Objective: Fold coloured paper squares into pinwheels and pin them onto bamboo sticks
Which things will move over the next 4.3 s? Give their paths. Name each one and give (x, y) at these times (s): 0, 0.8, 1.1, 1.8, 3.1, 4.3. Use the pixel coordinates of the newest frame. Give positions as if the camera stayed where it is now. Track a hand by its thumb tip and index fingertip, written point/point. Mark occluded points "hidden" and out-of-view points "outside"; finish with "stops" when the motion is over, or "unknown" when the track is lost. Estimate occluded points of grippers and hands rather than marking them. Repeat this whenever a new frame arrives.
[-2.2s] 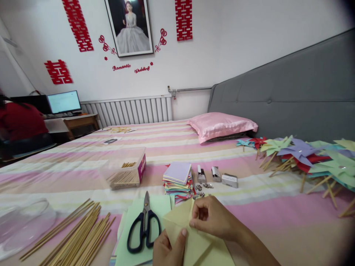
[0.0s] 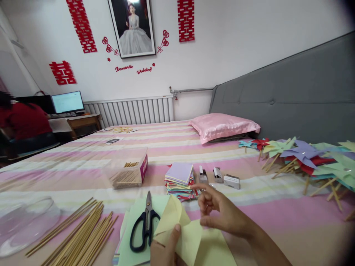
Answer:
left hand: (183, 224)/(179, 216) (177, 220)/(172, 209) (176, 219)/(171, 208) (175, 221)/(170, 212) (177, 221)/(174, 214) (175, 221)/(170, 212)
right hand: (199, 225)/(192, 190) (195, 247)/(184, 244) (186, 241)/(185, 239) (181, 220)/(184, 224) (180, 218)/(187, 224) (177, 224)/(180, 197)

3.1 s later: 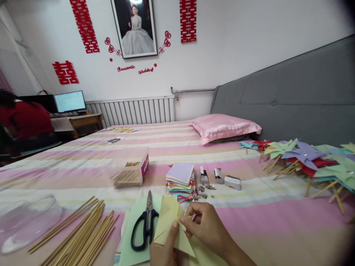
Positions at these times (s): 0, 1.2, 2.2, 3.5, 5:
pale yellow paper pinwheel: (174, 224) (174, 223) (188, 231) (186, 231) (172, 224)
left hand: (178, 221)/(175, 214) (176, 220)/(171, 212) (188, 229)/(189, 231) (186, 227)/(184, 228) (174, 219)/(171, 209)
right hand: (181, 217)/(188, 223) (179, 223)/(181, 196) (194, 232)/(185, 200) (192, 200)/(191, 191) (181, 240)/(179, 236)

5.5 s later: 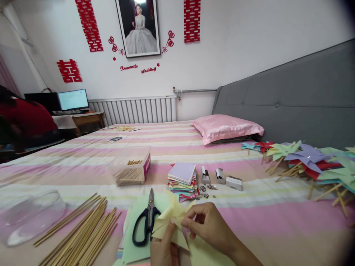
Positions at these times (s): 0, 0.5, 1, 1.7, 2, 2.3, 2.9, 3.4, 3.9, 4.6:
pale yellow paper pinwheel: (173, 221) (175, 220) (175, 220) (175, 220) (178, 221) (181, 222) (195, 229) (194, 231) (191, 228) (189, 227)
left hand: (176, 217)/(172, 207) (180, 217)/(177, 212) (181, 218)/(178, 212) (178, 218)/(174, 212) (181, 218)/(178, 214) (184, 220)/(182, 215) (193, 225)/(193, 227) (197, 228)/(194, 230) (194, 223)/(188, 226) (190, 222)/(186, 226)
right hand: (180, 224)/(183, 229) (182, 215)/(187, 222) (183, 215)/(188, 222) (183, 220)/(188, 206) (182, 218)/(186, 195) (184, 219)/(186, 195) (199, 233)/(189, 201) (196, 232)/(187, 194) (192, 224)/(186, 207) (198, 199)/(196, 190)

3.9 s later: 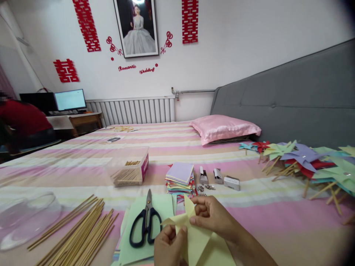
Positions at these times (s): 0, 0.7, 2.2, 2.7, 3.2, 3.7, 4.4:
pale yellow paper pinwheel: (188, 229) (186, 227) (172, 222) (172, 221) (175, 219) (177, 219) (183, 222)
left hand: (191, 223)/(185, 227) (187, 223)/(183, 227) (176, 218)/(172, 219) (178, 219)/(174, 218) (182, 220)/(177, 218) (181, 220)/(179, 221) (184, 221)/(180, 225)
right hand: (190, 224)/(183, 208) (195, 199)/(194, 191) (181, 228)/(180, 232) (183, 222)/(183, 225) (185, 218)/(186, 223) (186, 219)/(186, 222) (217, 197)/(212, 190)

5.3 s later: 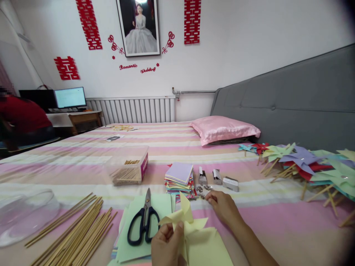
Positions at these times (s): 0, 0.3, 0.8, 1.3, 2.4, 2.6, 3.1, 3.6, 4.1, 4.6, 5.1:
small metal thumbtack: hidden hidden hidden (207, 198) (211, 203) (211, 203) (201, 196) (181, 226) stops
right hand: (211, 199)/(206, 200) (213, 200)/(206, 202) (213, 199)/(207, 200) (212, 200)/(208, 202) (216, 203)/(211, 204) (216, 204)/(211, 205) (205, 199)/(203, 201) (186, 225)/(180, 229) (186, 222)/(184, 227) stops

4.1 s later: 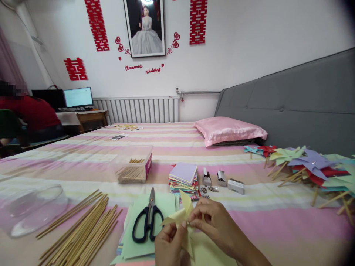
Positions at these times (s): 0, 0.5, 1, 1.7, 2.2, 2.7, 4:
right hand: (192, 222)/(190, 226) (192, 223)/(189, 227) (192, 223)/(188, 226) (193, 222)/(190, 224) (192, 221)/(194, 215) (191, 222)/(184, 205) (191, 223)/(181, 218)

